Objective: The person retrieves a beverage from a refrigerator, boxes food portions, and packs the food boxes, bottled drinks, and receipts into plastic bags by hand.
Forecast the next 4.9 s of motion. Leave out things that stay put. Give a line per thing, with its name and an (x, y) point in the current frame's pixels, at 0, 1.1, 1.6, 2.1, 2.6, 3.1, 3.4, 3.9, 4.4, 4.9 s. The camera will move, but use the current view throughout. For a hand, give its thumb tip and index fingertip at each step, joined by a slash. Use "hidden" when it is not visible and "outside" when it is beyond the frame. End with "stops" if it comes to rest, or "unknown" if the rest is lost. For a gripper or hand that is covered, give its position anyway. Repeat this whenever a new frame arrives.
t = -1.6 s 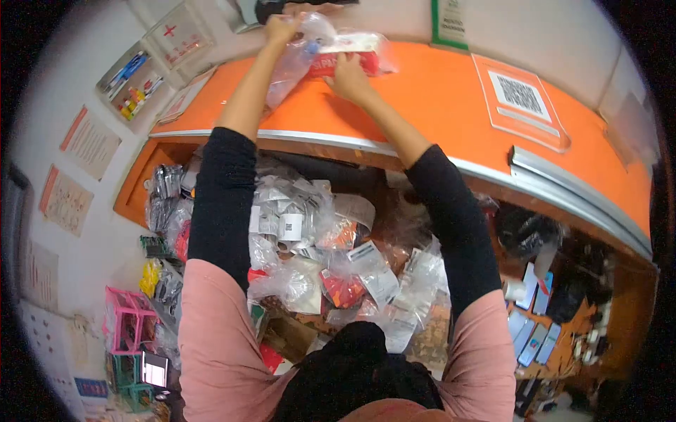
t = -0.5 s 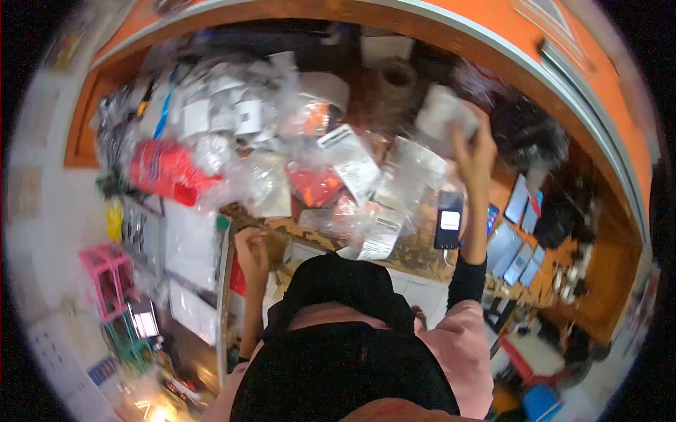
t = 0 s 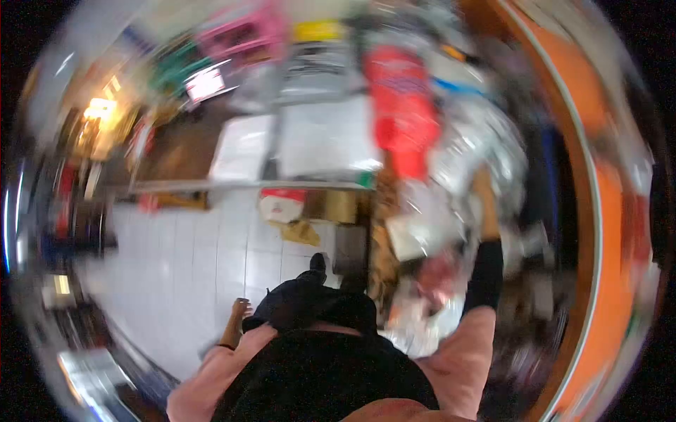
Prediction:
glass refrigerator door: hidden (93, 379) (93, 379) (93, 379) (93, 379) (93, 379) (93, 379) (91, 388) (85, 377) (83, 363)
left hand: (253, 302)/(253, 300) (149, 265)/(152, 264) (183, 327)/(187, 327) (124, 309)/(126, 309) (144, 346)/(144, 345) (128, 362)/(130, 362) (122, 370)/(122, 369) (124, 370)/(125, 368) (101, 389)/(101, 390) (118, 392)/(117, 393)
right hand: (475, 173)/(472, 168) (172, 194)/(176, 191) (128, 277)/(129, 274) (136, 254)/(139, 255) (114, 320)/(115, 320) (109, 352)/(110, 352) (104, 371)/(106, 371) (102, 399)/(101, 398) (92, 367)/(93, 366) (80, 347)/(81, 348)

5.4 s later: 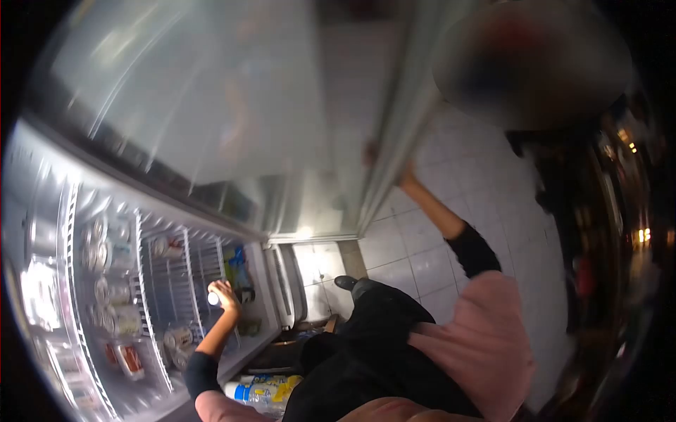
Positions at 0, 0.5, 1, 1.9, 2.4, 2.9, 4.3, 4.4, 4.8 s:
glass refrigerator door: (243, 127) (256, 226) outside stops
small water bottle with blue cap: (217, 294) (384, 323) (472, 325) (495, 205) (532, 108) (502, 29) (489, 19) stops
left hand: (228, 296)/(225, 283) (377, 334)/(376, 315) (463, 324)/(458, 309) (503, 209)/(495, 198) (533, 115)/(529, 103) (500, 32)/(501, 25) (485, 21)/(488, 16) stops
right hand: (376, 154)/(367, 147) (384, 306)/(367, 286) (496, 337)/(492, 328) (546, 268)/(542, 270) (522, 147)/(521, 146) (497, 11)/(497, 6) (488, 6)/(487, 3) stops

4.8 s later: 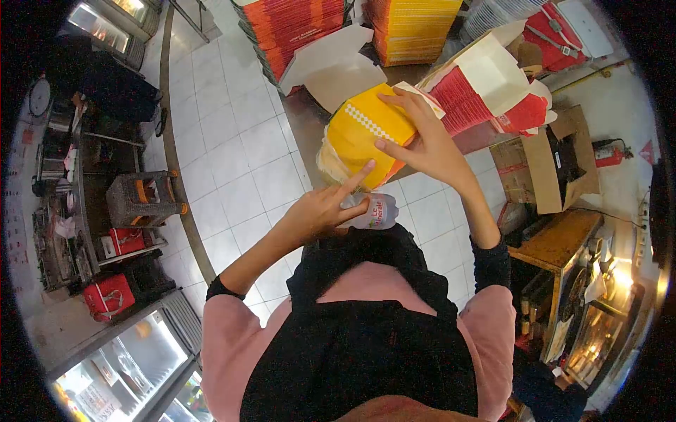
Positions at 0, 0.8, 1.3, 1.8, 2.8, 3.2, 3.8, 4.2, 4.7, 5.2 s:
small water bottle with blue cap: (372, 211) (372, 210) (371, 208) (366, 206) (323, 136) (330, 176) (479, 272) (507, 288) (525, 298) (514, 333)
yellow and orange food box: (375, 124) (382, 120) (391, 114) (411, 111) (545, 168) (533, 224) (526, 341) (536, 348) (568, 326) (565, 325)
stack of yellow and orange food boxes: (356, 151) (358, 154) (358, 153) (362, 150) (367, 118) (367, 118) (367, 118) hidden hidden hidden
left hand: (341, 227)/(371, 202) (346, 207)/(367, 201) (346, 207)/(371, 199) (338, 219)/(361, 199) (319, 167)/(346, 126) (318, 200)/(302, 164) (474, 288)/(472, 271) (484, 286)/(487, 273) (521, 302)/(525, 296) (509, 335)/(514, 329)
right hand: (385, 143)/(389, 100) (390, 140)/(396, 97) (409, 109)/(407, 86) (432, 109)/(430, 79) (573, 233)/(571, 201) (559, 264)/(559, 240) (522, 377)/(531, 361) (534, 371)/(539, 361) (562, 341)/(563, 338) (475, 400)/(474, 395)

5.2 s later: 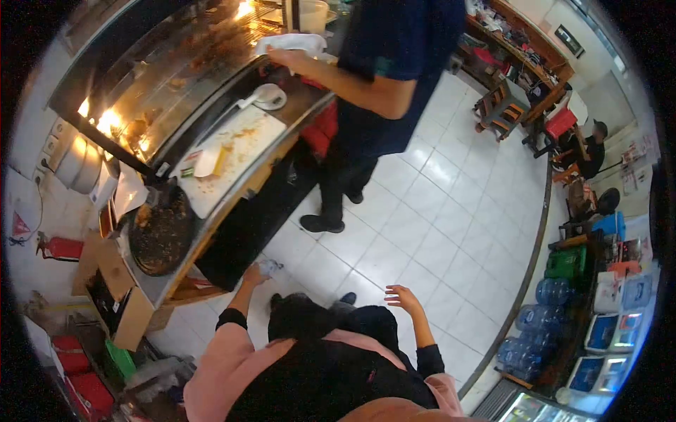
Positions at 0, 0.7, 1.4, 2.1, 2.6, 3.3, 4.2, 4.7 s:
small water bottle with blue cap: (268, 268) (395, 184) (437, 87) (387, 37) (387, 36) (415, 20) (414, 3) hidden
left hand: (273, 282)/(265, 271) (412, 182)/(401, 177) (446, 81)/(436, 84) (391, 29)/(388, 30) (394, 28)/(385, 30) (421, 14)/(413, 15) outside outside
right hand: (394, 289)/(387, 290) (489, 211)/(486, 213) (445, 61)/(443, 62) (418, 17)/(416, 19) (396, 6)/(397, 7) (412, 1)/(414, 3) outside outside

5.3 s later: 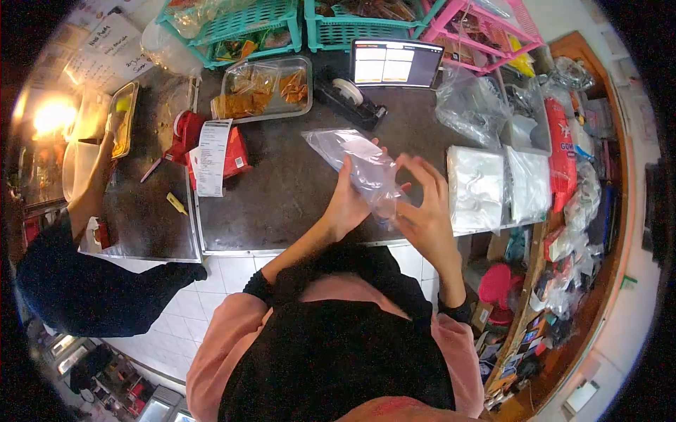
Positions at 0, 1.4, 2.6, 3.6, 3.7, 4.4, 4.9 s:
pack of clear plastic bags: (357, 164) (445, 124) outside hidden hidden hidden hidden
clear plastic bag: hidden (534, 203) (485, 171) (501, 335) (500, 340) (518, 328) (522, 331)
left hand: (343, 154)/(376, 142) (466, 119)/(473, 127) (539, 2)/outside (500, 328)/(505, 322) (499, 332)/(502, 326) (510, 338)/(513, 334) (517, 342)/(521, 335)
right hand: (398, 215)/(396, 204) (576, 201)/(582, 206) (509, 170)/(515, 171) (504, 342)/(508, 338) (503, 346)/(508, 342) (513, 340)/(510, 339) (515, 337)/(517, 334)

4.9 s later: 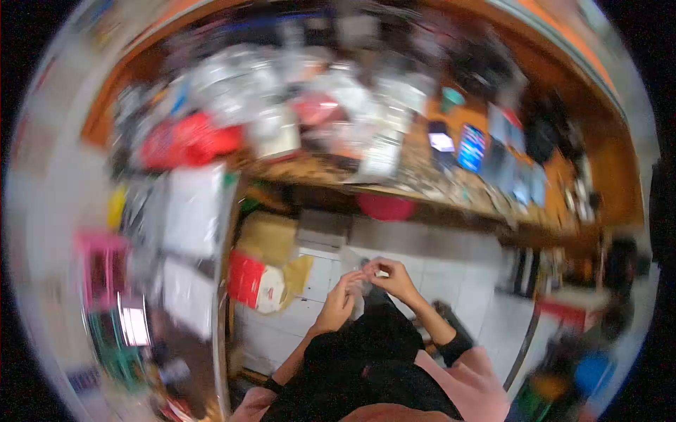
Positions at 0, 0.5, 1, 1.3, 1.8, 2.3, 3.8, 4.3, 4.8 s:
clear plastic bag: (357, 269) (245, 414) outside outside outside outside outside outside outside
left hand: (364, 295)/(357, 278) (251, 414)/(245, 415) outside outside outside outside outside stops
right hand: (368, 281)/(366, 273) (247, 410)/(241, 411) outside outside outside outside (164, 417)/(162, 418) (144, 417)/(141, 416) (153, 413)/(152, 411)

